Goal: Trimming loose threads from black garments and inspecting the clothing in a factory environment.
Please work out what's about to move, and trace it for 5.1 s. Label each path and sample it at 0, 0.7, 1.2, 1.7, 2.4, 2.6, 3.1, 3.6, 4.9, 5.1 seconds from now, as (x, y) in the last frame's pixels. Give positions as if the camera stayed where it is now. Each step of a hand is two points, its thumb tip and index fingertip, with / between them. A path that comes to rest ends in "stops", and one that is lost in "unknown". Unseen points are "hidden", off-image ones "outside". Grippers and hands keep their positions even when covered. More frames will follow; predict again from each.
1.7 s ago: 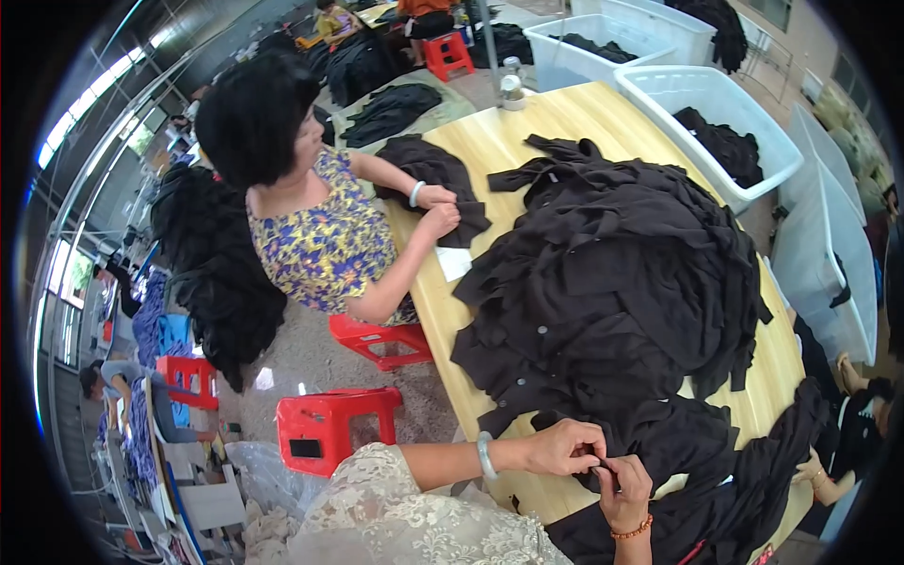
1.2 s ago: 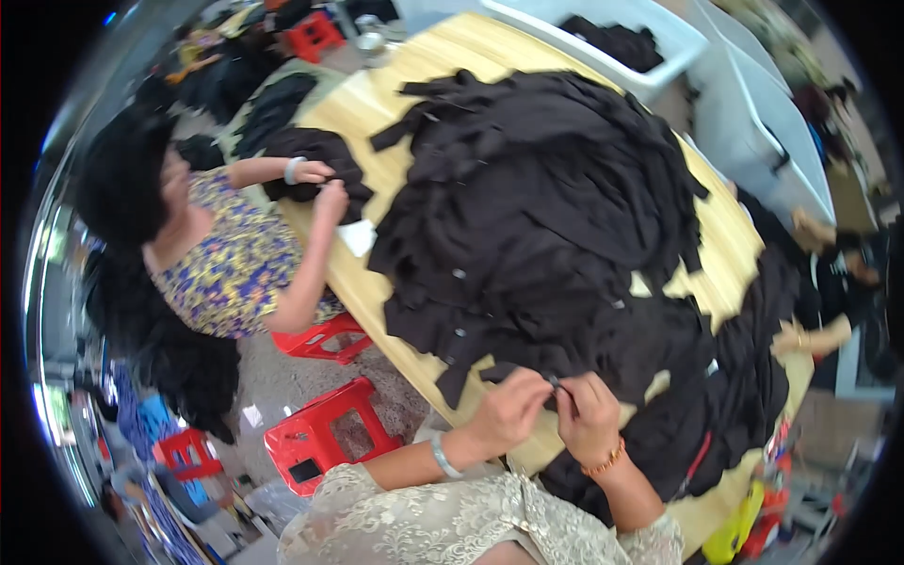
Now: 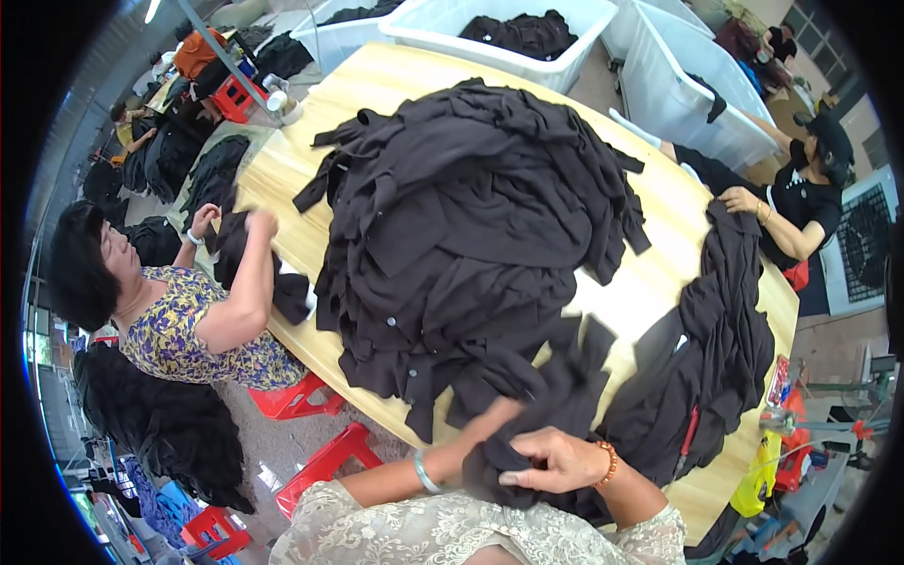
black garment: (537, 410) (508, 111) (488, 21) hidden hidden hidden hidden hidden hidden hidden
black garment: (466, 205) (458, 156) (474, 172) (523, 260) (592, 319) (574, 347) (579, 346) (587, 344) (610, 333) (595, 347)
left hand: (515, 452)/(520, 412) (518, 228)/(512, 179) (397, 248)/(365, 217) (520, 436)/(530, 423) (446, 396)/(460, 369) (463, 418)/(465, 391) (442, 394)/(454, 377) (455, 360)/(464, 358) (513, 404)/(510, 387) (519, 403)/(517, 392)
right hand: (508, 465)/(522, 457) (584, 260)/(585, 244) (545, 152)/(531, 129) (594, 279)/(599, 256) (619, 363)/(619, 363) (586, 389)/(588, 383) (500, 399)/(494, 390) (501, 393)/(494, 391) (513, 377)/(514, 379) (530, 369)/(533, 367)

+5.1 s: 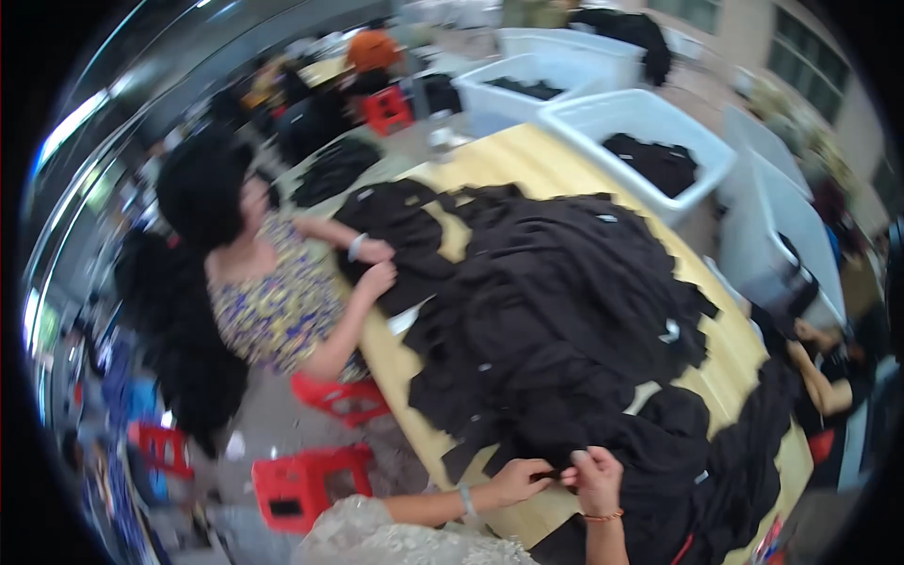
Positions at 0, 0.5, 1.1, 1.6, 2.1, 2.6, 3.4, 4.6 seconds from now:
black garment: (636, 452) (630, 455) (627, 441) (638, 439) (646, 445) (646, 440) (662, 462) (641, 447)
left hand: (551, 481)/(552, 473) (549, 502)/(550, 491) (538, 476)/(538, 472) (539, 469)/(544, 449) (543, 472)/(556, 465) (524, 475)/(530, 475) (542, 457)/(548, 454) (563, 470)/(563, 467)
right hand: (577, 454)/(579, 453) (584, 456)/(588, 460) (554, 475)/(560, 474) (556, 482)/(559, 474) (559, 481)/(568, 472) (539, 479)/(545, 478) (547, 470)/(552, 468) (565, 481)/(568, 483)

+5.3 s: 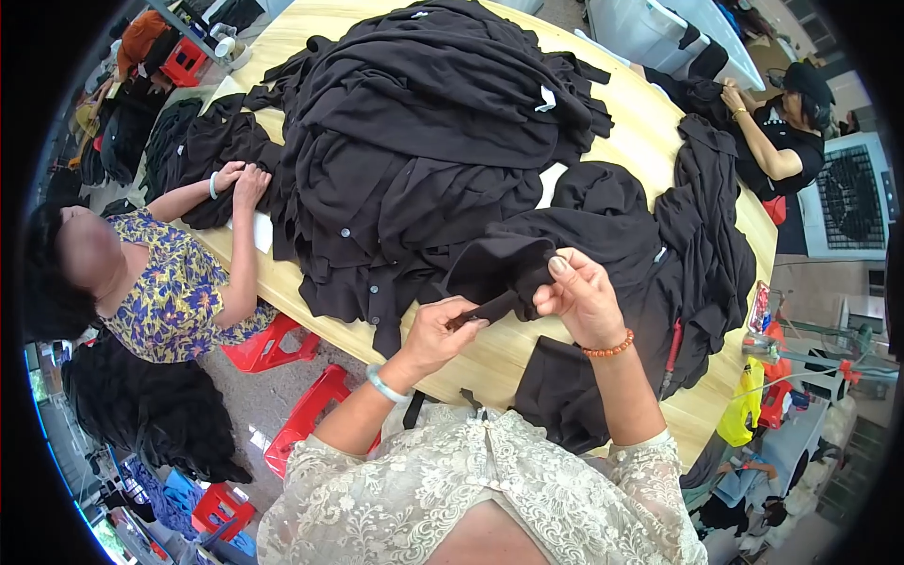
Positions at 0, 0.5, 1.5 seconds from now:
black garment: (586, 243) (561, 247) (567, 240)
left hand: (482, 322)/(484, 318) (477, 324)/(490, 322) (490, 314)/(498, 302)
right hand: (555, 263)/(547, 266) (496, 319)/(501, 312) (510, 314)/(512, 305)

